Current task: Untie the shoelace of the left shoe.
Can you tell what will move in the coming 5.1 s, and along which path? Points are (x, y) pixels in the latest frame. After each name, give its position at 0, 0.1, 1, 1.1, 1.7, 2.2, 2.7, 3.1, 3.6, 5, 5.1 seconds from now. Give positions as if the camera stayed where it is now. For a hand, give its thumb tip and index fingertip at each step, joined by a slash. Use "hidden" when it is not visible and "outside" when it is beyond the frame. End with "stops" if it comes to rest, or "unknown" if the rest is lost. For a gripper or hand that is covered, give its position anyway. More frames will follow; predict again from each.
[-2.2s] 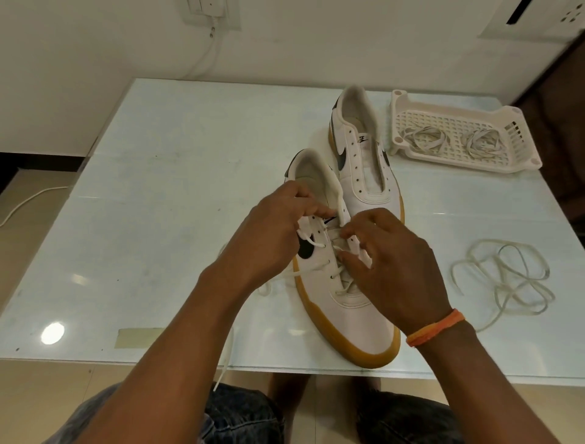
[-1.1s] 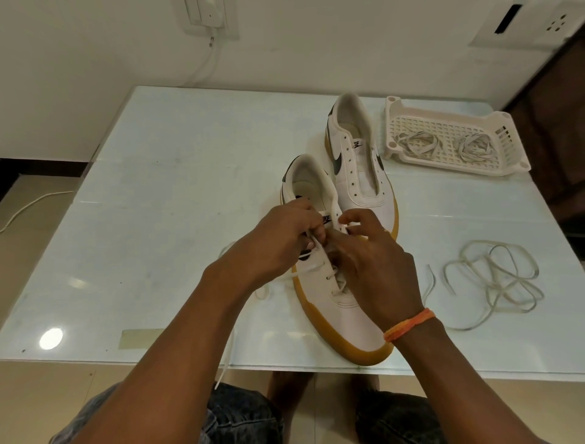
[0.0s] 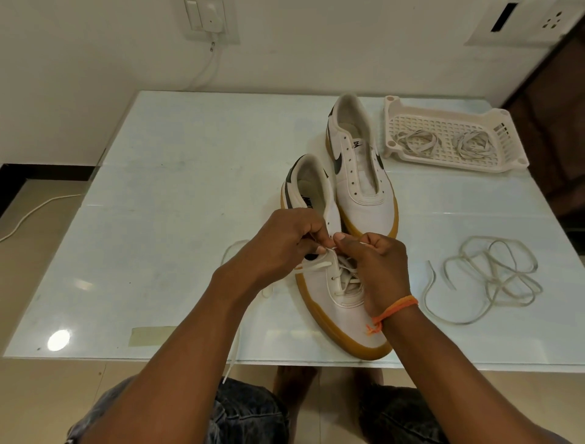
white shoelace: (336, 259) (342, 259) (323, 266) (326, 266) (326, 262) (342, 255) (328, 266) (344, 251) (331, 263) stops
left hand: (323, 245)/(329, 246) (316, 248)/(322, 247) (315, 206)/(280, 232) (328, 215)/(288, 235) (325, 217)/(290, 217) (326, 216)/(293, 218) (325, 214)/(294, 212) (326, 215)/(295, 216) (317, 221)/(296, 217) (317, 214)/(311, 199) (320, 215)/(305, 198)
right hand: (339, 233)/(349, 253) (354, 229)/(363, 243) (336, 247)/(333, 238) (342, 237)/(341, 233) (342, 246)/(335, 223) (386, 228)/(386, 227) (332, 252)/(333, 246) (377, 227)/(379, 208) (335, 247)/(335, 245) (336, 272)/(329, 261) (332, 273)/(327, 263)

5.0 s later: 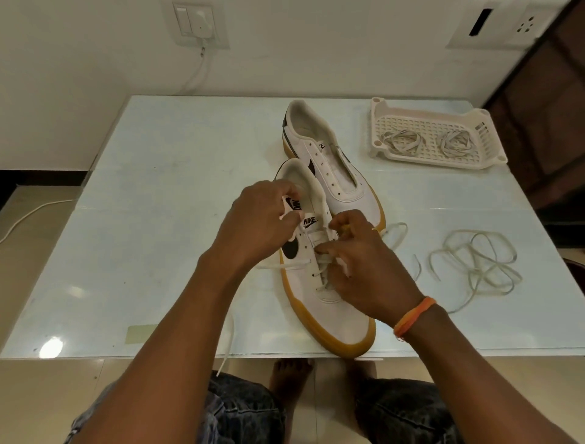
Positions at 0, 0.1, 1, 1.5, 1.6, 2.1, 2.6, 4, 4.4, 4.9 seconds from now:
white sneaker with gum sole: (320, 260) (319, 260) (319, 261) (333, 251) stops
white shoelace: (322, 262) (320, 262) (322, 264) (341, 254) (340, 255) (350, 251) (335, 258) (342, 251) (337, 254) (349, 250)
left hand: (306, 210)/(300, 197) (309, 212)/(295, 196) (295, 214)/(295, 202) (313, 212)/(298, 206) (316, 216)/(298, 205) (314, 218)/(297, 207) (314, 217)/(298, 208) (325, 223)/(298, 205) stops
right hand: (324, 265)/(318, 255) (321, 267)/(316, 257) (325, 257)/(328, 253) (352, 237)/(356, 225) (340, 250)/(339, 235) (373, 223)/(368, 227) (332, 252)/(334, 249) (350, 242)/(340, 221) (340, 254)/(338, 246) (374, 227)/(370, 213)

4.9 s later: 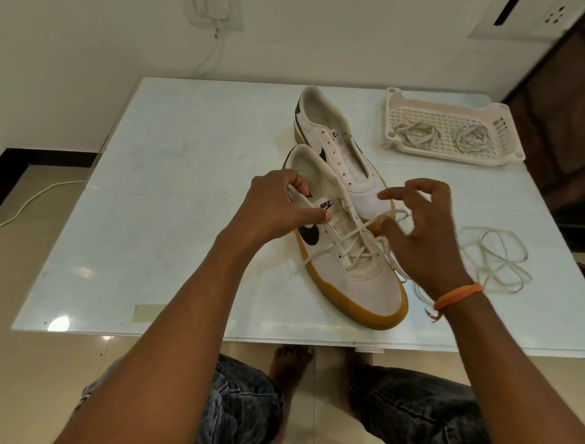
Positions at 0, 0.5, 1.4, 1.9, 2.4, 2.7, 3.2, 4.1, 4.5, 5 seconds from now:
white sneaker with gum sole: (341, 241) (341, 241) (340, 240) (302, 246) (301, 248) (300, 249) (297, 246) stops
white shoelace: (358, 240) (359, 239) (390, 251) (344, 267) (337, 276) (340, 272) (340, 272) (334, 267) (325, 264) (327, 261)
left hand: (333, 212)/(308, 191) (332, 214)/(307, 192) (324, 209)/(312, 203) (303, 207)/(301, 203) (313, 239)/(297, 242) (319, 244)/(306, 241) (298, 236)/(282, 220) (298, 232)/(294, 212) (314, 242)/(317, 233) (312, 236)/(312, 237)
right hand: (385, 218)/(381, 203) (386, 211)/(379, 215) (433, 219)/(427, 229) (347, 250)/(348, 247) (353, 301)/(365, 312) (332, 227)/(321, 204) (337, 228)/(314, 214) (324, 240)/(316, 216) (318, 252)/(318, 227) (316, 247)/(321, 235)

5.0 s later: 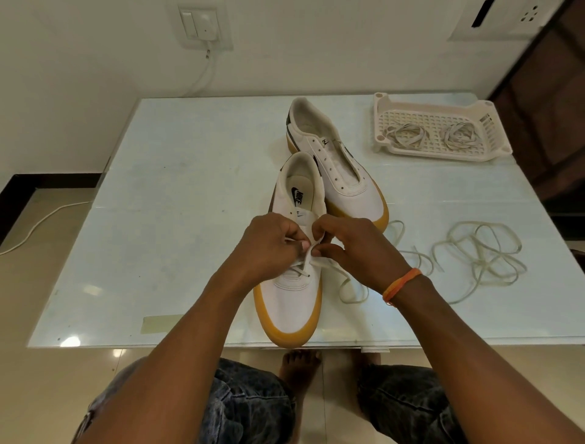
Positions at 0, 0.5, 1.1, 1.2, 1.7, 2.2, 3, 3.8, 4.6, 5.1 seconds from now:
white shoelace: (324, 264) (320, 259) (309, 252) (308, 252) (304, 256) (326, 263) (312, 268) (303, 266) (297, 255) (300, 267)
left hand: (308, 241)/(308, 242) (300, 234)/(298, 236) (296, 237)/(295, 235) (293, 238)/(293, 236) (303, 238)/(304, 243) (310, 239)/(310, 246) (291, 226)/(305, 230) (297, 232)/(299, 235) (268, 220)/(274, 226) (300, 242)/(305, 232)
right hand: (312, 251)/(316, 239) (310, 248)/(315, 243) (315, 247)/(311, 247) (314, 248)/(311, 247) (306, 248)/(313, 231) (315, 251)/(326, 272) (326, 246)/(331, 248) (304, 265)/(321, 280) stops

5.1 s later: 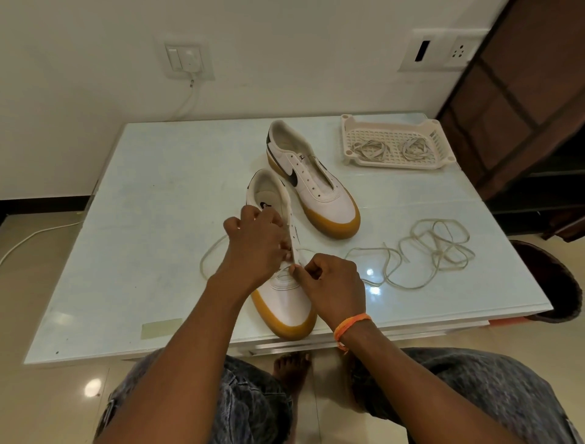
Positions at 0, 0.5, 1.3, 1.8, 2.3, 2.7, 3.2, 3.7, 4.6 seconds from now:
white shoelace: (287, 264) (253, 260) (294, 265) (281, 265) (288, 270) (286, 270) (277, 264) (292, 269) (288, 269)
left hand: (286, 243)/(289, 234) (208, 245)/(205, 244) (291, 262)/(292, 261) (279, 259)/(267, 250) (281, 263)/(277, 262) (277, 249)/(275, 236) (240, 241)/(237, 254) (287, 259)/(290, 257) (278, 251)/(280, 250)
right hand: (292, 262)/(304, 275) (293, 262)/(306, 275) (315, 247)/(280, 226) (312, 237)/(287, 235) (299, 281)/(306, 278) stops

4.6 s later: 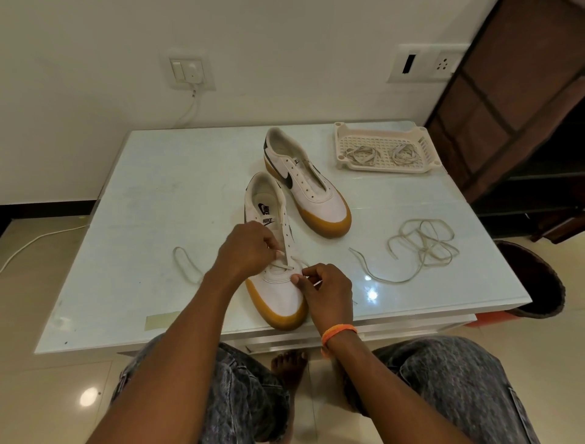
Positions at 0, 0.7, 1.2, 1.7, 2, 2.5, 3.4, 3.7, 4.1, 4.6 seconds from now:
white shoelace: (282, 263) (283, 263) (277, 261) (280, 264) (249, 267) (264, 262) (239, 267) (263, 264) (242, 269) (260, 264)
left hand: (274, 247)/(275, 245) (282, 254)/(281, 252) (269, 250)/(272, 235) (274, 255)/(275, 255) (226, 253)/(227, 255) (260, 232)/(251, 244) (272, 235)/(251, 233) (271, 236)/(251, 234) (271, 234)/(251, 231) (272, 250)/(255, 240)
right hand: (295, 274)/(303, 272) (293, 274)/(302, 274) (294, 273)/(303, 266) (295, 274)/(299, 262) (294, 273)/(300, 263) (276, 263)/(277, 259) (272, 262)/(277, 259) (320, 245)/(317, 245) (272, 264)/(278, 256) (272, 262)/(277, 258)

